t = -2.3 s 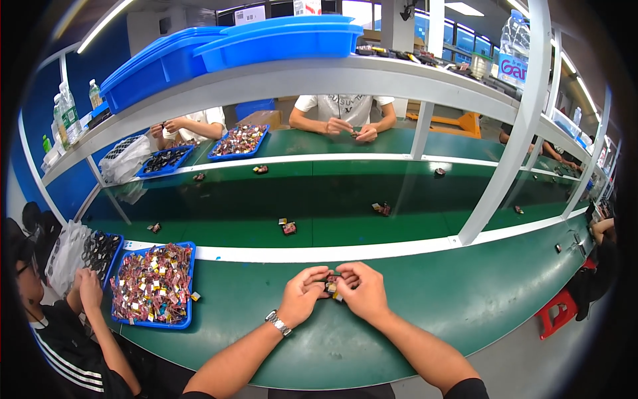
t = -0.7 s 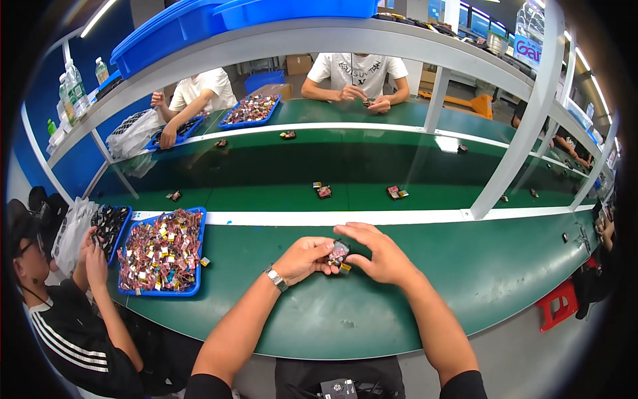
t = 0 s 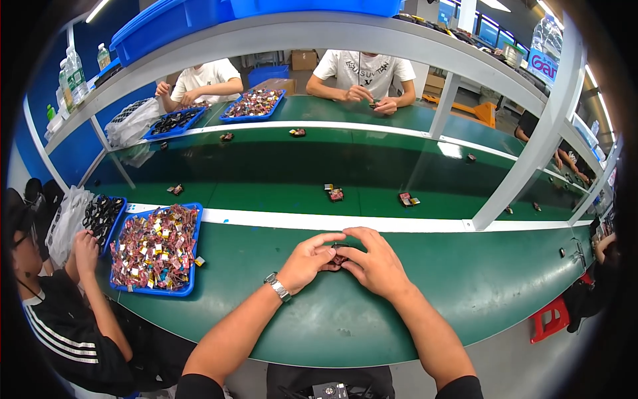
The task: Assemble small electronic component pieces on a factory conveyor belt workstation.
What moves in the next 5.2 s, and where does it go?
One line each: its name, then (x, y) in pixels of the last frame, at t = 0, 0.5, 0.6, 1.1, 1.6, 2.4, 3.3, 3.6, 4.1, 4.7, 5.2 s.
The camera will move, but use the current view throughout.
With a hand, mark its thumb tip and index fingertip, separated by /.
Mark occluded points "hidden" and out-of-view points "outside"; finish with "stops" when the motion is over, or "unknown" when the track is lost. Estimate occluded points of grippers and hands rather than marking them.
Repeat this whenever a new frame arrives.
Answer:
small black housing with red circuit board and battery: (337, 256) (341, 258) (342, 258) (343, 258) (350, 259) (357, 256) (362, 253) (361, 255) (353, 258) (359, 258) (360, 260)

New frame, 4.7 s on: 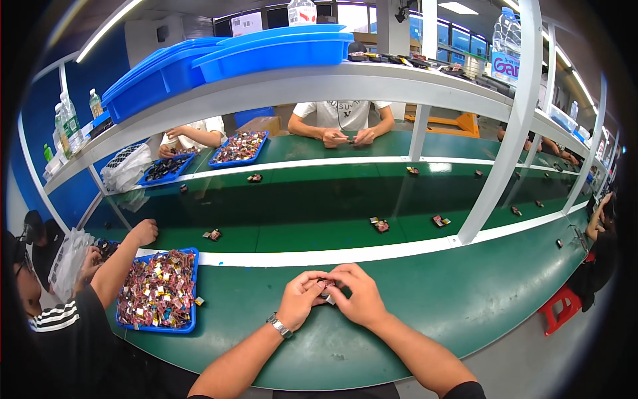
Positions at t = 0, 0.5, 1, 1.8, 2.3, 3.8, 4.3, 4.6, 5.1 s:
small black housing with red circuit board and battery: (328, 288) (333, 289) (341, 286) (358, 245) (399, 232) stops
small black housing with red circuit board and battery: (381, 225) (381, 225) (381, 225) (381, 225) (381, 225) (328, 298) (326, 301) (330, 301) (333, 298)
left hand: (323, 283)/(328, 276) (323, 287)/(328, 279) (324, 288)/(328, 278) (320, 283)/(322, 269) (324, 288)/(328, 280) (328, 291)/(336, 280) (330, 300)/(337, 282) (331, 301)/(338, 285) (328, 294)/(337, 282)
right hand: (333, 286)/(332, 278) (332, 287)/(333, 277) (334, 286)/(335, 279) (365, 242)/(369, 240) (407, 226)/(420, 220) (344, 299)/(338, 289) (339, 298)/(338, 294) stops

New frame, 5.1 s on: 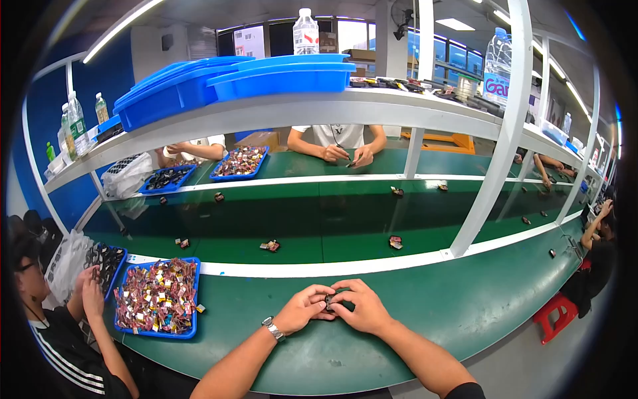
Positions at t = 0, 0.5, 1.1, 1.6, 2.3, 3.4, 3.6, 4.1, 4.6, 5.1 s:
right hand: (334, 308)/(333, 304) (332, 308)/(331, 302) (329, 311)/(323, 300) (331, 308)/(327, 300) (331, 308)/(326, 299) (334, 301)/(331, 295) stops

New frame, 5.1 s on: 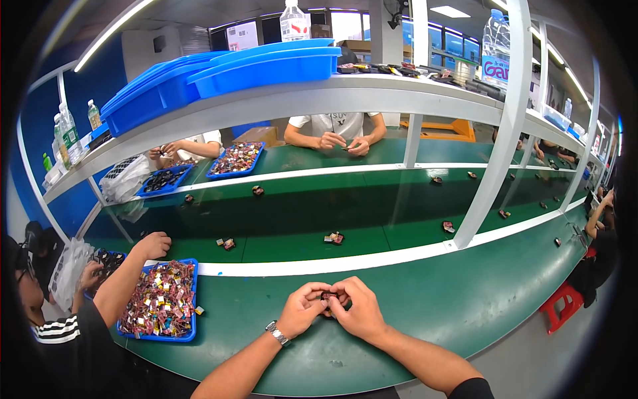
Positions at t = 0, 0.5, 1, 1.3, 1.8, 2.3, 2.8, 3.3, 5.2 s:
small black housing with red circuit board and battery: (330, 301) (324, 302) (379, 235) (393, 241) stops
small black housing with red circuit board and battery: (336, 238) (336, 238) (336, 238) (336, 238) (338, 281) (322, 315) (326, 295) (320, 300) (321, 285)
left hand: (326, 301)/(330, 289) (322, 299)/(329, 289) (319, 293)/(325, 287) (321, 294)/(326, 291) (314, 284)/(320, 283) (321, 299)/(330, 292) (312, 291)/(319, 279) (319, 294)/(323, 280) (321, 300)/(328, 289)
right hand: (333, 297)/(334, 289) (331, 302)/(331, 294) (389, 229)/(395, 228) (355, 239)/(365, 220) (342, 283)/(346, 258) (337, 313)/(327, 293) (326, 295)/(333, 288) (329, 294)/(330, 287) (331, 304)/(329, 299)

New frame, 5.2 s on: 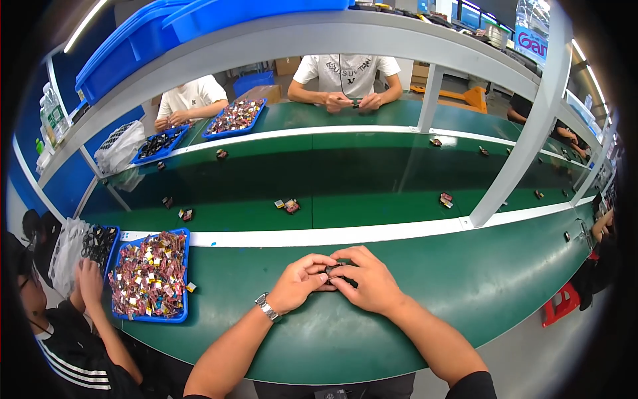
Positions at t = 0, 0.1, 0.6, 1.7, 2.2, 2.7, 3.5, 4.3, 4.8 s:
left hand: (326, 276)/(335, 264) (324, 275)/(332, 262) (324, 271)/(331, 260) (325, 270)/(328, 267) (325, 271)/(331, 262) (322, 268)/(328, 261) stops
right hand: (338, 283)/(335, 276) (335, 280)/(333, 273) (337, 280)/(334, 274) (336, 277)/(335, 272) (336, 279)/(334, 272) (335, 279)/(332, 270) (334, 279)/(329, 270) (334, 278)/(328, 268) (339, 270)/(336, 262)

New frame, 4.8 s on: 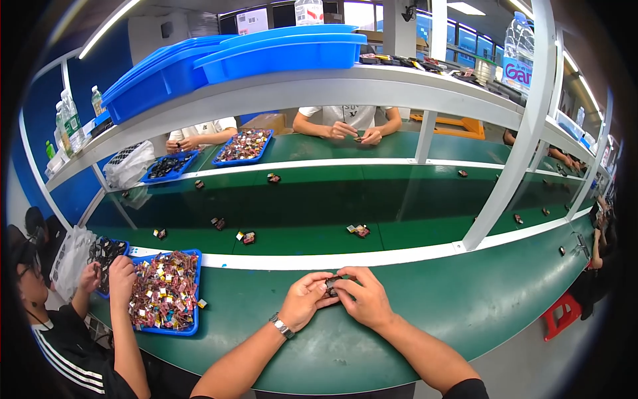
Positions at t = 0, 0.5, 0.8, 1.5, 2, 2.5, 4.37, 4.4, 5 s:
right hand: (341, 290)/(338, 283) (338, 293)/(337, 282) (340, 292)/(337, 282) (341, 291)/(337, 286) (341, 292)/(337, 285) (335, 289)/(335, 280) (330, 298)/(326, 290) (330, 299)/(325, 290) (333, 294)/(330, 287)

